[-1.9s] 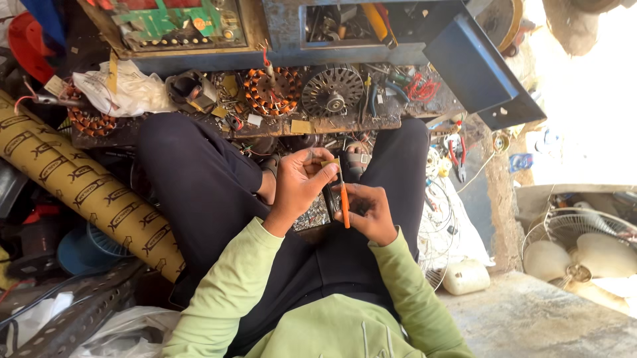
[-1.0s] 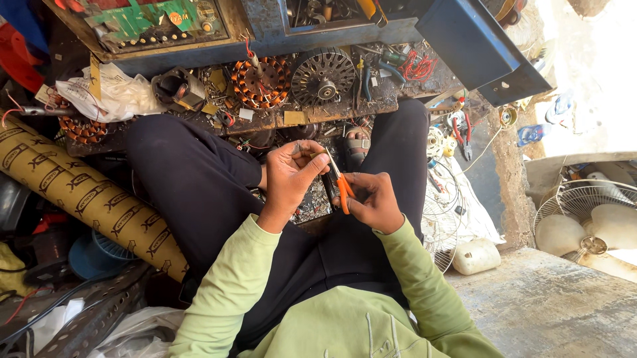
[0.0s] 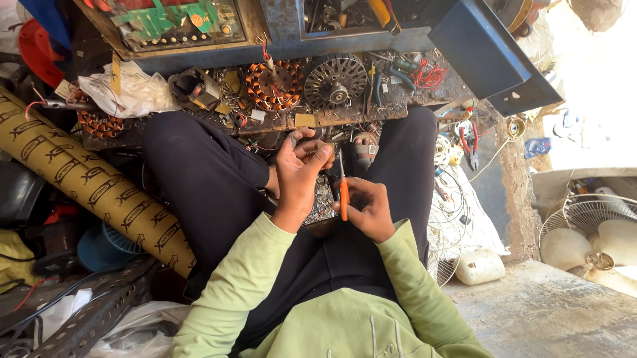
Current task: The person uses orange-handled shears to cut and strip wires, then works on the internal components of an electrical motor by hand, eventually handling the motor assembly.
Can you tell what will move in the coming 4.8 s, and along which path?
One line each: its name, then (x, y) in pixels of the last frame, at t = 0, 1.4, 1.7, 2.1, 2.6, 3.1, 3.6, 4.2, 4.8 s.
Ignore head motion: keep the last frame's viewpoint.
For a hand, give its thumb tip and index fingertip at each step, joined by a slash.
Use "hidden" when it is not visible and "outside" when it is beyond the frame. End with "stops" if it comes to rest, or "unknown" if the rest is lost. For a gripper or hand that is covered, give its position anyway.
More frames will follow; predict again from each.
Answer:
orange-handled scissors: (343, 186) (344, 186) (351, 180) (367, 185) (358, 178) (410, 137) (396, 150) (402, 162) (402, 162)
small yellow insulation paper piece: (320, 148) (327, 153) (328, 151) (334, 150) (335, 157) (334, 153) (338, 170) (317, 137) (322, 115)
left hand: (325, 150)/(314, 136) (332, 156)/(331, 147) (332, 155)/(330, 146) (334, 154)/(335, 148) (337, 158)/(337, 153) (329, 154)/(326, 150) (330, 173)/(330, 167) (304, 150)/(312, 138) (316, 126)/(312, 125)
right hand: (334, 206)/(336, 189) (337, 200)/(337, 182) (348, 192)/(347, 178) (363, 205)/(362, 188) (353, 195)/(356, 179) (406, 140)/(420, 138) (395, 144)/(401, 139) (330, 136)/(328, 133) (329, 118)/(330, 108)

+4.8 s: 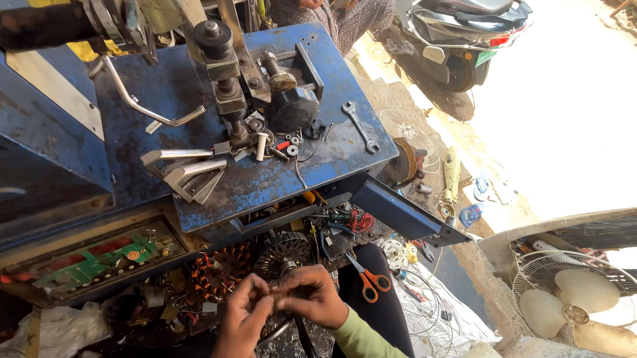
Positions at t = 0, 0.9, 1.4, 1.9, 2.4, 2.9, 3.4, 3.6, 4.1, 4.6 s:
grey slotted motor stator: (284, 256) (284, 269) (290, 261) (280, 263) (284, 265) (289, 265) (282, 262) (280, 262) (277, 257) (276, 255)
small yellow insulation paper piece: (273, 292) (287, 276) (313, 242) (319, 253) (274, 300) hidden hidden hidden hidden hidden
left hand: (270, 298)/(266, 299) (276, 275)/(270, 259) (275, 246)/(277, 234) (266, 248)/(266, 243) (268, 254)/(268, 246) (273, 256)/(274, 246) (264, 257)/(268, 247) (257, 255)/(259, 247) (256, 254)/(261, 246) (254, 254)/(262, 242)
right hand: (280, 305)/(278, 292) (292, 279)/(294, 270) (314, 248)/(320, 243) (316, 253)/(324, 249) (274, 304)/(282, 301) (359, 312)/(385, 309) (332, 258)/(336, 254) (279, 268)/(283, 261) (272, 260)/(276, 258) (264, 263)/(272, 255)

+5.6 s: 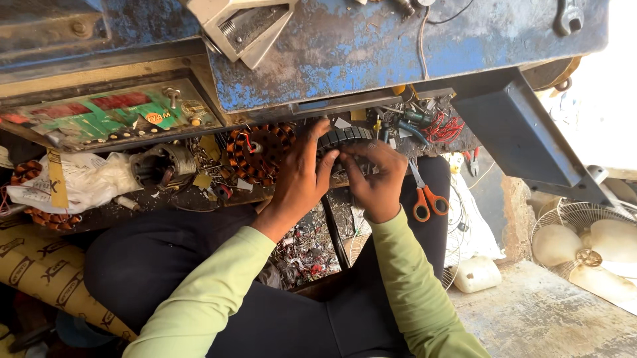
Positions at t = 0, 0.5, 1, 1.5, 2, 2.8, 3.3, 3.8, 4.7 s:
grey slotted motor stator: (344, 149) (341, 154) (340, 152) (330, 145) (334, 144) (338, 141) (342, 143) (340, 158) (340, 158)
left hand: (334, 152)/(325, 120) (334, 156)/(320, 115) (336, 152)/(316, 115) (327, 147)/(304, 108) (329, 147)/(317, 112) (330, 149)/(323, 131) (327, 146)/(322, 129) (251, 177)/(250, 167) (213, 156)/(217, 146)
right hand: (345, 154)/(346, 149) (351, 159)/(356, 130) (347, 158)/(348, 128) (341, 148)/(342, 122) (337, 151)/(336, 129) (333, 150)/(334, 121) (339, 151)/(340, 123) (389, 136)/(392, 116) (419, 212)/(437, 196)

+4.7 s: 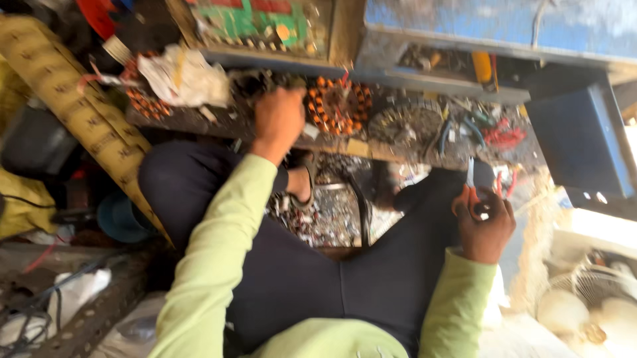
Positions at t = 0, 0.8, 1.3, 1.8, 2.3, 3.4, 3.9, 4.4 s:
orange-handled scissors: (471, 192) (475, 203) (387, 234) (392, 241) (389, 240) (389, 243) (393, 234) (470, 180)
small yellow insulation paper piece: hidden (315, 127) (391, 200) (394, 208) (395, 222) (390, 223) (390, 218) (388, 205)
left hand: (299, 105)/(303, 100) (314, 125)/(313, 122) (392, 205)/(390, 195) (388, 209)/(383, 204) (389, 224)/(391, 218) (389, 224)/(392, 222) (389, 219)/(389, 215) (384, 212)/(383, 210)
right hand: (459, 202)/(479, 191) (466, 218)/(483, 199) (380, 258)/(385, 234) (381, 264)/(385, 241) (380, 269)/(385, 245) (386, 268)/(387, 243) (386, 257)/(393, 240) (465, 193)/(476, 181)

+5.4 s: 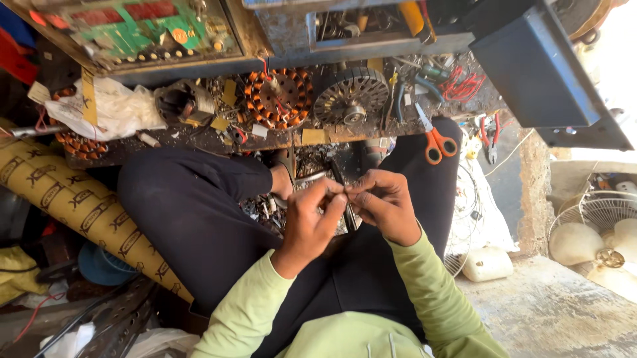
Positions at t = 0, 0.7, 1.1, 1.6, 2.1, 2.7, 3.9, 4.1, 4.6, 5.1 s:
small yellow insulation paper piece: (347, 191) (385, 79) hidden hidden hidden hidden hidden hidden hidden hidden
left hand: (341, 198)/(341, 197) (353, 82)/(359, 46) (336, 92)/(338, 85) (333, 89)/(336, 71) (333, 88)/(335, 69) (334, 92)/(337, 68) (341, 100)/(323, 59) (341, 100)/(319, 56) (339, 104)/(331, 52) (338, 93)/(328, 50)
right hand: (353, 195)/(352, 195) (383, 88)/(388, 82) (360, 100)/(369, 97) (348, 96)/(355, 96) (346, 98)/(352, 95) (344, 97)/(349, 97) (351, 93)/(373, 69) (348, 95)/(363, 70) (349, 96)/(359, 74) (351, 100)/(358, 72)

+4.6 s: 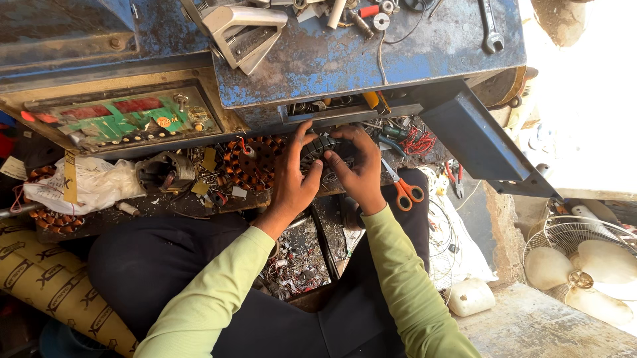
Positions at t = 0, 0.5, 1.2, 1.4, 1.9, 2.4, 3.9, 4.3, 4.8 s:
left hand: (319, 162)/(308, 120) (318, 153)/(305, 118) (320, 157)/(302, 118) (320, 159)/(303, 121) (325, 155)/(312, 125) (320, 155)/(315, 134) stops

